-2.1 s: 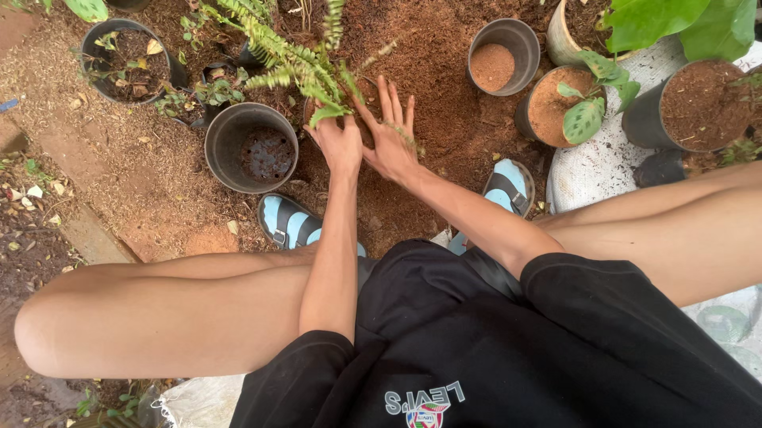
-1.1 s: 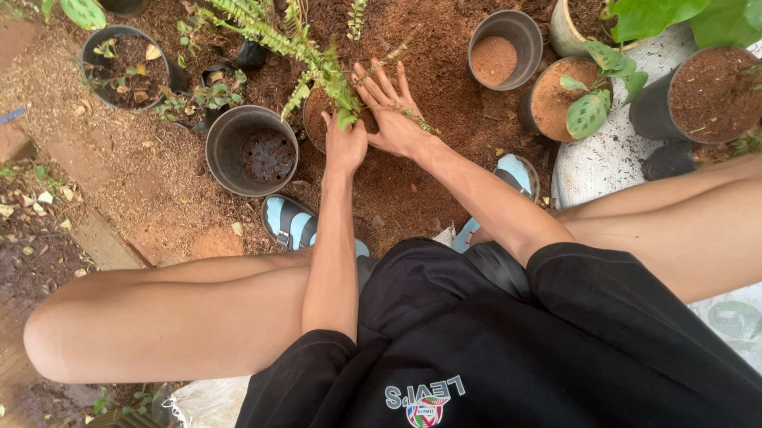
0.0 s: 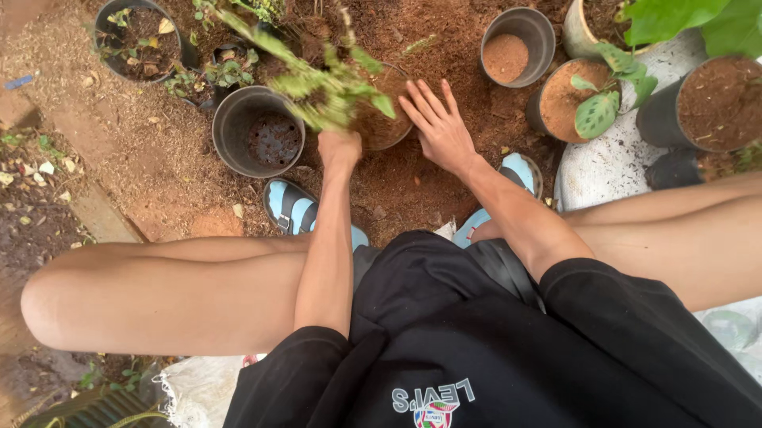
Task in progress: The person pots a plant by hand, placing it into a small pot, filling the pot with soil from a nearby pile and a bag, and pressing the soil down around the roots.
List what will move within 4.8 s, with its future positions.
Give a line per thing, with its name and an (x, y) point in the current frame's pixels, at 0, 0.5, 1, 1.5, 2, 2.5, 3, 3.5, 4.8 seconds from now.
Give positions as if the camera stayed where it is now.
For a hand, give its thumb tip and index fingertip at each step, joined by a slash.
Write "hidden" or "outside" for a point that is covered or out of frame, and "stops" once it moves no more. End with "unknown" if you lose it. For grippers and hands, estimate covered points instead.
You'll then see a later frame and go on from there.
small dark pot with fern: (371, 107) (390, 115) (379, 95) (380, 106) (374, 99) (378, 101) (377, 101) (378, 97) (389, 95)
small gray pot of orange sand: (517, 48) (517, 48) (517, 48) (517, 48) (533, 47) stops
left hand: (351, 137)/(350, 131) (360, 117)/(350, 98) (358, 125)/(345, 123) (341, 118)/(334, 118) (343, 118)/(339, 119) (345, 122)/(340, 121) (343, 118)/(336, 118) (341, 116)/(339, 120) (331, 115)/(352, 124)
right hand: (425, 129)/(401, 96) (431, 150)/(399, 120) (429, 133)/(393, 95) (485, 75)/(503, 55) (502, 65)/(519, 38) (428, 128)/(428, 96) (403, 69)/(400, 58) (380, 135)/(371, 114) (362, 147)/(353, 108)

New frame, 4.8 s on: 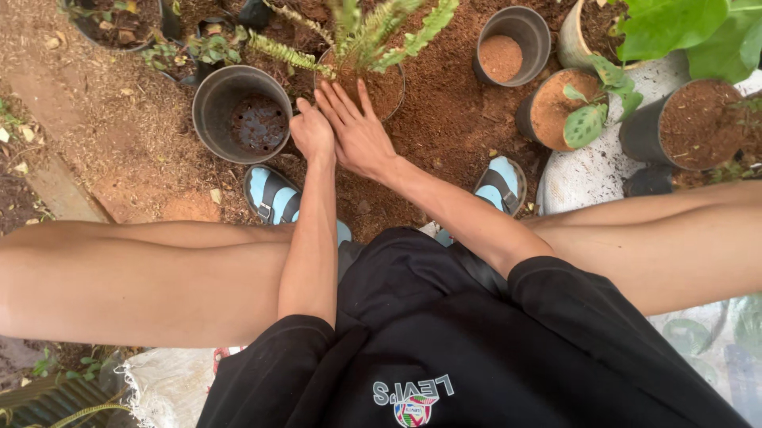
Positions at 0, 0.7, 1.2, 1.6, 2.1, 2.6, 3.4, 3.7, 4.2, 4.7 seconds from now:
small dark pot with fern: (361, 81) (355, 93) (350, 95) (352, 93) (350, 95) (350, 93) (344, 82) (341, 84) (334, 85) (353, 80)
left hand: (298, 97)/(322, 109) (330, 86)/(316, 106) (323, 87)/(312, 107) (316, 86)/(300, 108) (314, 85)/(294, 105) (313, 87)/(313, 107) (300, 95)/(294, 94) (306, 94)/(296, 92) (342, 97)/(300, 81) (348, 85)/(314, 44)
right hand: (329, 134)/(321, 91) (348, 141)/(350, 101) (342, 125)/(369, 69) (409, 132)/(413, 105) (393, 55)/(391, 57) (382, 68)/(393, 33) (391, 73)/(396, 33) (364, 86)/(365, 48) (354, 97)/(351, 70) (385, 89)/(389, 53)

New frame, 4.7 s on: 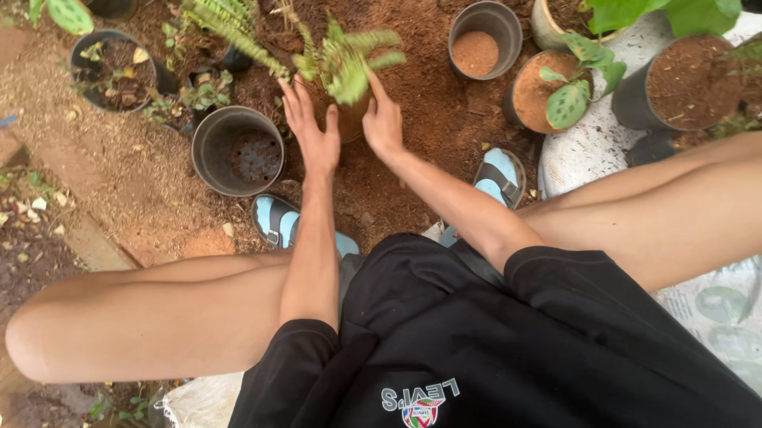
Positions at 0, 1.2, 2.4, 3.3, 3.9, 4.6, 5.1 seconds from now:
small dark pot with fern: (336, 102) (359, 104) (346, 108) (347, 105) (353, 112) (354, 106) (350, 102)
small gray pot of orange sand: hidden outside (394, 50) (383, 60) (393, 57) (415, 56) (395, 71)
left hand: (332, 108)/(294, 77) (321, 122)/(315, 121) (330, 144)/(328, 141) (337, 142)/(337, 142) (308, 121)/(315, 123) (335, 137)/(338, 137) (338, 131)/(339, 136)
right hand: (368, 105)/(366, 70) outside (432, 12)/(423, 18) (423, 51)/(416, 17) (432, 39)/(419, 18) (453, 46)/(441, 36) (436, 61)/(426, 48)

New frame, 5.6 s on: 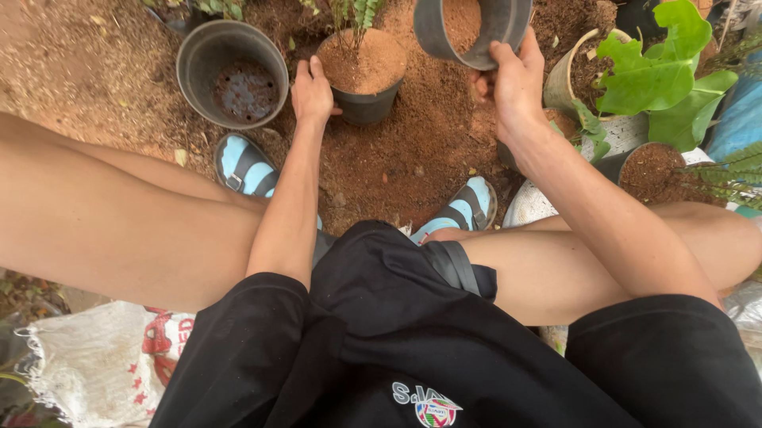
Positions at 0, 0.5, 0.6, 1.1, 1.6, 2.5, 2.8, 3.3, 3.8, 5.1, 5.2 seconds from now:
small dark pot with fern: (361, 67) (376, 68) (373, 65) (376, 60) (384, 62) (395, 70) stops
small gray pot of orange sand: (475, 24) (487, 30) (479, 43) (462, 38) (459, 41) (466, 45) (448, 46) (431, 46) (416, 45) hidden hidden
left hand: (314, 60)/(307, 63) (341, 85)/(337, 89) (347, 90)/(343, 93) (362, 97)/(352, 95) (340, 65)/(344, 80) (359, 82)/(353, 81) (364, 83)/(362, 86) (364, 87)/(365, 87) (370, 85)/(366, 86) (365, 86)/(364, 89) (362, 88)/(359, 88)
right hand: (497, 44)/(498, 35) (508, 58)/(509, 50) (503, 67)/(509, 51) (477, 75)/(478, 60) (480, 70)/(475, 55) (506, 36)/(504, 48) (500, 23)/(496, 46) (484, 17)/(481, 41) (473, 21)/(465, 33) (560, 33)/(557, 58) unknown

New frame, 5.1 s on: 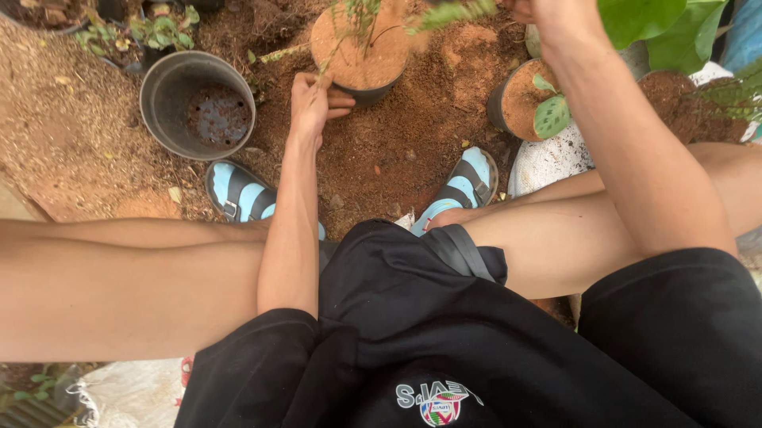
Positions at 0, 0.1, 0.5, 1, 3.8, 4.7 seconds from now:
small dark pot with fern: (358, 50) (358, 49) (356, 53) (351, 52) (739, 196) outside
left hand: (325, 74)/(327, 76) (323, 76)/(321, 77) (316, 75)/(302, 67) (309, 71)/(308, 57) (360, 52)/(362, 68) (366, 64)/(377, 75)

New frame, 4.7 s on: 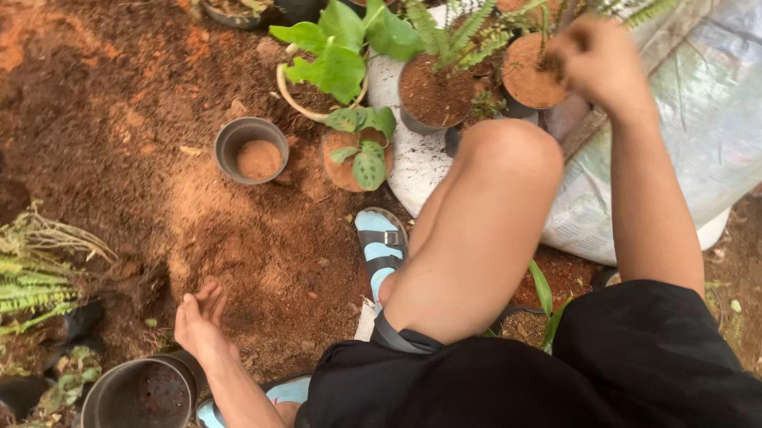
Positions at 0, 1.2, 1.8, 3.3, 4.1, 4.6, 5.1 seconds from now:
empty dark plastic pot: (139, 398) (139, 398) (106, 426) (204, 346) stops
empty dark plastic pot: hidden hidden (159, 414) outside (122, 420) stops
left hand: (185, 297)/(203, 292) outside outside (192, 386)/(174, 390) (196, 389)/(173, 390) (195, 386)/(172, 390) (187, 389)/(164, 389)

